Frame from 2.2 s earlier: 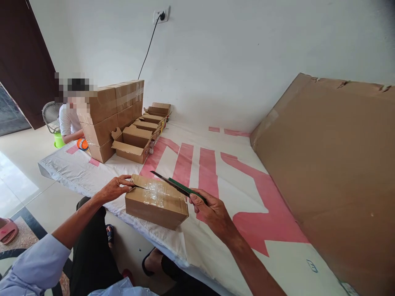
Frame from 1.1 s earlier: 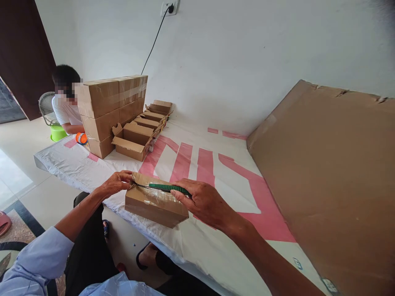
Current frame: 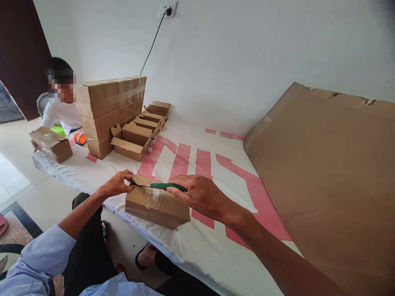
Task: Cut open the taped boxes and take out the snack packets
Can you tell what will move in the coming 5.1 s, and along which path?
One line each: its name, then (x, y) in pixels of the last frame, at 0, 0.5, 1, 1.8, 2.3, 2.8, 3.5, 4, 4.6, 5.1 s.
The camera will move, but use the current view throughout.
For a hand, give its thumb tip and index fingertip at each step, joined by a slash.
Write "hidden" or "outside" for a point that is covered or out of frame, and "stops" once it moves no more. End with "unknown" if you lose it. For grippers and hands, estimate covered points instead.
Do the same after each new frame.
green-handled knife: (162, 186) (162, 189) (196, 190) (251, 244) stops
small taped cardboard box: (157, 203) (158, 204) (158, 198) (170, 205) (180, 206) (180, 206) (177, 204) (179, 206) (176, 208) (170, 209)
small taped cardboard box: (51, 144) (51, 144) (51, 144) (51, 144) (119, 164) (98, 166) (92, 166) stops
purple packet: hidden hidden hidden (186, 202) (186, 202) (186, 202) (186, 202) (186, 202) (175, 204) (201, 197)
left hand: (136, 192)/(139, 188) (135, 192)/(140, 187) (134, 192)/(137, 186) (145, 204)/(147, 180) (143, 172)/(148, 168) (110, 176)/(116, 177) (161, 210)/(158, 175) (162, 216)/(159, 175) (145, 218)/(152, 181) (145, 219)/(149, 180)
right hand: (169, 185)/(169, 194) (169, 188)/(174, 196) (198, 192)/(203, 201) unknown

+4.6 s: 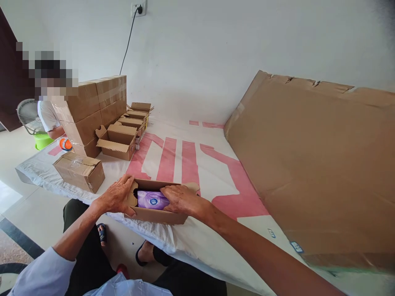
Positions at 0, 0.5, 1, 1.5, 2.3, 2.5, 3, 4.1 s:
small taped cardboard box: (162, 203) (156, 205) (154, 200) stops
purple packet: (153, 200) (158, 191) (162, 176) (150, 163) (151, 163) (151, 161) (150, 157) (182, 153)
left hand: (135, 217)/(139, 180) (134, 218)/(136, 179) (145, 179)/(148, 161) (136, 163)/(141, 162) (138, 163)/(141, 163) (138, 161)/(141, 162) (139, 156)/(140, 162) (122, 142)/(120, 147)
right hand: (165, 207)/(163, 200) (169, 193)/(166, 183) (171, 160)/(164, 157) (163, 164)/(154, 160) (162, 166)/(154, 165) (160, 163)/(154, 164) (157, 158)/(153, 163) (183, 165)/(187, 163)

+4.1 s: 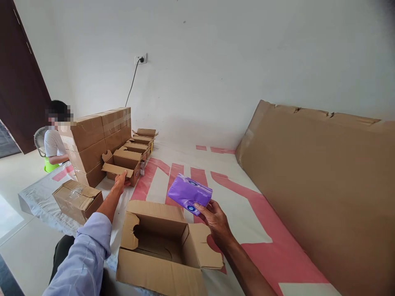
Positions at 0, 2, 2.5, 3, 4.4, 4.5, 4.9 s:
green-handled knife: (249, 275) (249, 275) (249, 275) (249, 275) (249, 275) (249, 275) (229, 260)
small taped cardboard box: (164, 247) (120, 174) (122, 171) (123, 167) (118, 173) stops
purple packet: (189, 194) hidden (141, 171) (141, 169) (138, 172) stops
open empty cardboard box: (122, 166) (133, 152) stops
left hand: (127, 169)/(125, 173) (112, 186)/(112, 183) unknown

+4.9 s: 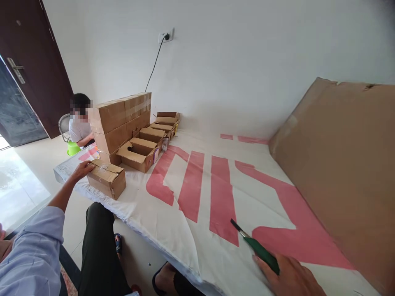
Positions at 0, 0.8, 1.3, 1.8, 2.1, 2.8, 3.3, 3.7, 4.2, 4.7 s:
green-handled knife: (237, 236) (208, 212) (206, 211) (208, 208) (222, 200) (189, 202) (188, 201) (188, 199) (187, 198) (195, 198)
small taped cardboard box: (106, 178) (153, 205) (166, 212) (170, 211) (171, 212) (171, 213) (171, 213) (171, 213) (172, 212) (175, 216)
left hand: (97, 164)/(94, 165) (135, 194)/(131, 184) (138, 194)/(143, 191) (143, 198)/(146, 193) (144, 199)/(146, 195) (148, 198)/(148, 196) (148, 201)/(149, 195) (148, 200)/(150, 195) (148, 200)/(151, 196) (146, 202)/(153, 197)

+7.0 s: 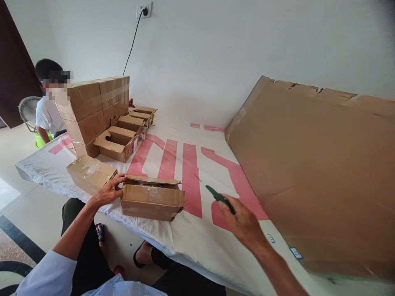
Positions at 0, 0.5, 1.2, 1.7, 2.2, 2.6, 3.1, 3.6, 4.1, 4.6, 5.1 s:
green-handled knife: (218, 198) (225, 226) stops
left hand: (129, 193)/(137, 182) (130, 209)/(134, 177) (128, 208)/(134, 178) (131, 214)/(132, 172) (132, 213)/(132, 173) (132, 213)/(132, 173) (133, 215)/(131, 174) (133, 217)/(133, 176) (131, 214)/(134, 179) (133, 216)/(131, 173) (133, 212)/(132, 173)
right hand: (222, 202)/(217, 197) (200, 200)/(199, 192) (166, 210)/(165, 181) (164, 198)/(160, 190) (164, 199)/(166, 192) (195, 196)/(187, 195) (166, 198)/(167, 196) (166, 192)/(168, 198) (163, 187)/(165, 192) (162, 182)/(165, 188) (169, 169)/(170, 174)

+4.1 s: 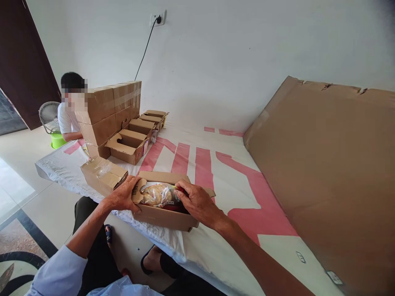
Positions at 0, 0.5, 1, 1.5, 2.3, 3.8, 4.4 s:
small taped cardboard box: (164, 204) (165, 204) (167, 205) (170, 211) (168, 206) stops
red and clear rice cracker packet: (160, 195) (162, 194) (167, 186) (180, 167) (152, 153) (156, 152) (160, 146)
left hand: (142, 215)/(145, 180) (143, 217)/(143, 175) (144, 213)/(143, 174) (137, 205)/(138, 166) (141, 165)/(139, 152) (145, 166)/(142, 161) (147, 162)/(146, 157)
right hand: (175, 190)/(177, 195) (175, 184)/(177, 191) (183, 171)/(183, 176) (196, 138)/(202, 145) (166, 147)/(171, 139) (164, 160)/(163, 163) (169, 161)/(162, 158)

